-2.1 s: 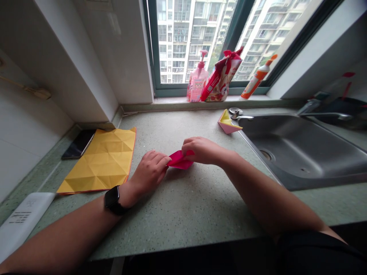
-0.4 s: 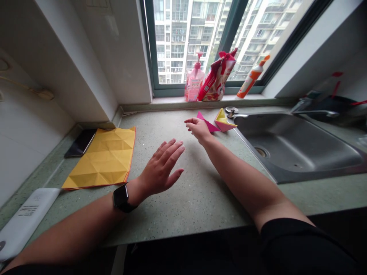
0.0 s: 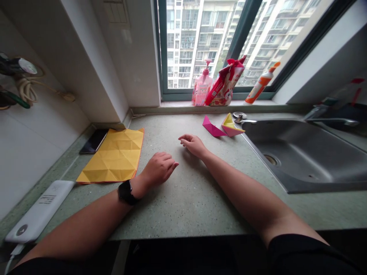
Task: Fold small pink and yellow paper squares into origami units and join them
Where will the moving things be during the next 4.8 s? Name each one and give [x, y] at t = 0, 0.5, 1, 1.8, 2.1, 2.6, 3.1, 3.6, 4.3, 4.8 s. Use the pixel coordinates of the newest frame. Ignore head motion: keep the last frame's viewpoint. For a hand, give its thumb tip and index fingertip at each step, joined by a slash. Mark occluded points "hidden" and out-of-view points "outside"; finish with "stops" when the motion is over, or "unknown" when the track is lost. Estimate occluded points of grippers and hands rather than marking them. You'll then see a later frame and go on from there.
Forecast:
magenta origami boat: [213, 129] [207, 125] [217, 125] [219, 129] stops
golden yellow paper square: [115, 154] [115, 154] [115, 154] [115, 154] [115, 154] [115, 154] [115, 154] [116, 155] [140, 147] [178, 152]
left hand: [177, 164]/[173, 169] [149, 146]/[149, 139] [145, 147]/[145, 140] [137, 160]/[134, 154] [137, 170]/[137, 159] [132, 180]/[131, 173] [126, 179]/[126, 179] [130, 175]/[129, 175] [156, 158]/[157, 158] [193, 182]/[198, 175]
right hand: [181, 141]/[178, 141] [202, 130]/[201, 125] [214, 132]/[215, 127] [176, 155]/[171, 154] [174, 156]/[170, 158] [174, 155]/[170, 159] [174, 156]/[170, 158] [174, 156]/[170, 159] [174, 141]/[169, 137] [188, 139]/[189, 125]

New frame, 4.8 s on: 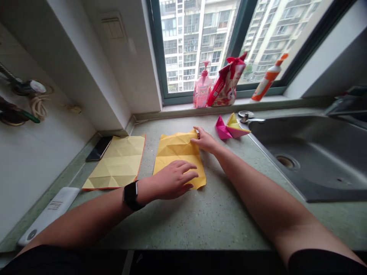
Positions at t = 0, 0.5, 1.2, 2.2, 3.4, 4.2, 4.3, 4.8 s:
golden yellow paper square: [178, 157] [183, 159] [178, 160] [178, 161] [178, 161] [184, 163] stops
left hand: [194, 189]/[199, 181] [188, 201]/[204, 197] [192, 204]/[208, 202] [198, 214]/[210, 200] [198, 215]/[209, 200] [192, 180]/[196, 169] [196, 187]/[200, 172] [213, 220]/[227, 207]
right hand: [190, 142]/[191, 127] [195, 147]/[195, 134] [178, 169]/[169, 163] [166, 137]/[166, 129] [186, 135]/[186, 130] [180, 150]/[174, 150] stops

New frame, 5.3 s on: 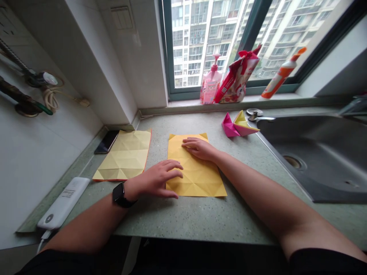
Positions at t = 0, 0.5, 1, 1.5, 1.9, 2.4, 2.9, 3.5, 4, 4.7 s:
golden yellow paper square: [193, 161] [194, 162] [186, 159] [183, 156] [185, 152] [185, 157] [184, 156] [182, 153] stops
left hand: [179, 201]/[183, 182] [171, 188]/[174, 189] [164, 165]/[166, 167] [157, 153]/[157, 151] [160, 155]/[156, 136] [165, 162]/[169, 149] [167, 166]/[173, 153] [177, 181]/[184, 169] [179, 179]/[187, 167] [179, 179]/[184, 170]
right hand: [186, 150]/[180, 147] [188, 151]/[181, 148] [203, 126]/[198, 126] [199, 153]/[190, 143] [199, 144]/[194, 141] [199, 145]/[192, 143] [197, 145]/[188, 140] [188, 156]/[185, 157] [186, 167]/[187, 164] [204, 167]/[205, 162]

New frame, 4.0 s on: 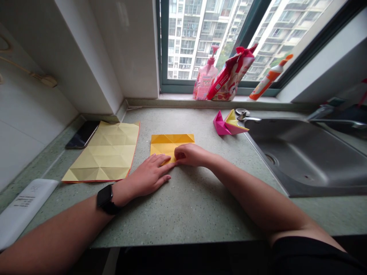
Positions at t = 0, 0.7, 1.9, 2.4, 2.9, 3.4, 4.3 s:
left hand: [170, 177]/[177, 165] [169, 178]/[174, 167] [168, 180]/[173, 166] [168, 181]/[173, 167] [168, 181]/[173, 168] [160, 172]/[160, 173] [165, 177]/[170, 166]
right hand: [176, 164]/[178, 161] [195, 164]/[195, 159] [197, 163]/[196, 159] [179, 162]/[184, 159] [179, 166]/[184, 161] [195, 165]/[197, 160] [187, 165]/[193, 161]

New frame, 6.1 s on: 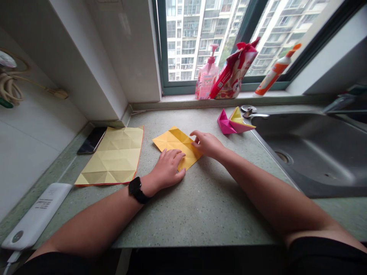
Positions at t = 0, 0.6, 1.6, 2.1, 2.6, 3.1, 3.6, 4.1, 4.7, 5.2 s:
golden yellow paper square: [178, 147] [182, 149] [177, 153] [177, 158] [175, 152] [176, 155] [176, 155] [175, 155] stops
left hand: [185, 170]/[186, 158] [181, 167]/[180, 169] [162, 166]/[170, 160] [159, 169]/[167, 167] [161, 163]/[165, 163] [162, 164]/[157, 140] [171, 179]/[179, 166] [172, 181]/[178, 169] [177, 180]/[182, 172] [188, 185]/[191, 169]
right hand: [194, 144]/[190, 137] [195, 147]/[191, 139] [191, 164]/[179, 166] [197, 175]/[177, 166] [195, 161]/[193, 167] [190, 153]/[192, 153] [191, 152]/[185, 145] [189, 153]/[183, 147] [179, 158]/[175, 160] [179, 158]/[175, 159]

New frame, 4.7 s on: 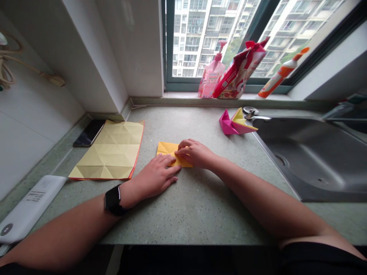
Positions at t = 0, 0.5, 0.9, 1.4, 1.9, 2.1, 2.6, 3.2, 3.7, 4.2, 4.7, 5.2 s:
golden yellow paper square: [174, 154] [173, 154] [174, 154] [173, 155] [174, 155] [174, 155] [175, 155] [176, 154] [175, 155] [175, 150] [167, 141] [169, 148]
left hand: [177, 178]/[182, 170] [188, 183]/[191, 168] [177, 175]/[175, 173] [157, 160]/[153, 164] [170, 177]/[173, 170] [169, 177]/[171, 171] [160, 169]/[155, 172] [159, 161]/[160, 152] [161, 162]/[163, 152] [161, 158]/[166, 152] [164, 165]/[179, 154] [168, 170]/[176, 165]
right hand: [180, 156]/[175, 157] [179, 156]/[175, 157] [178, 161]/[175, 157] [177, 165]/[176, 156] [176, 166]/[177, 155] [182, 168]/[179, 155] [190, 169]/[181, 148] [192, 169]/[183, 145] [187, 169]/[180, 156] [189, 158]/[184, 140] [191, 148]/[194, 125] [189, 157]/[184, 158]

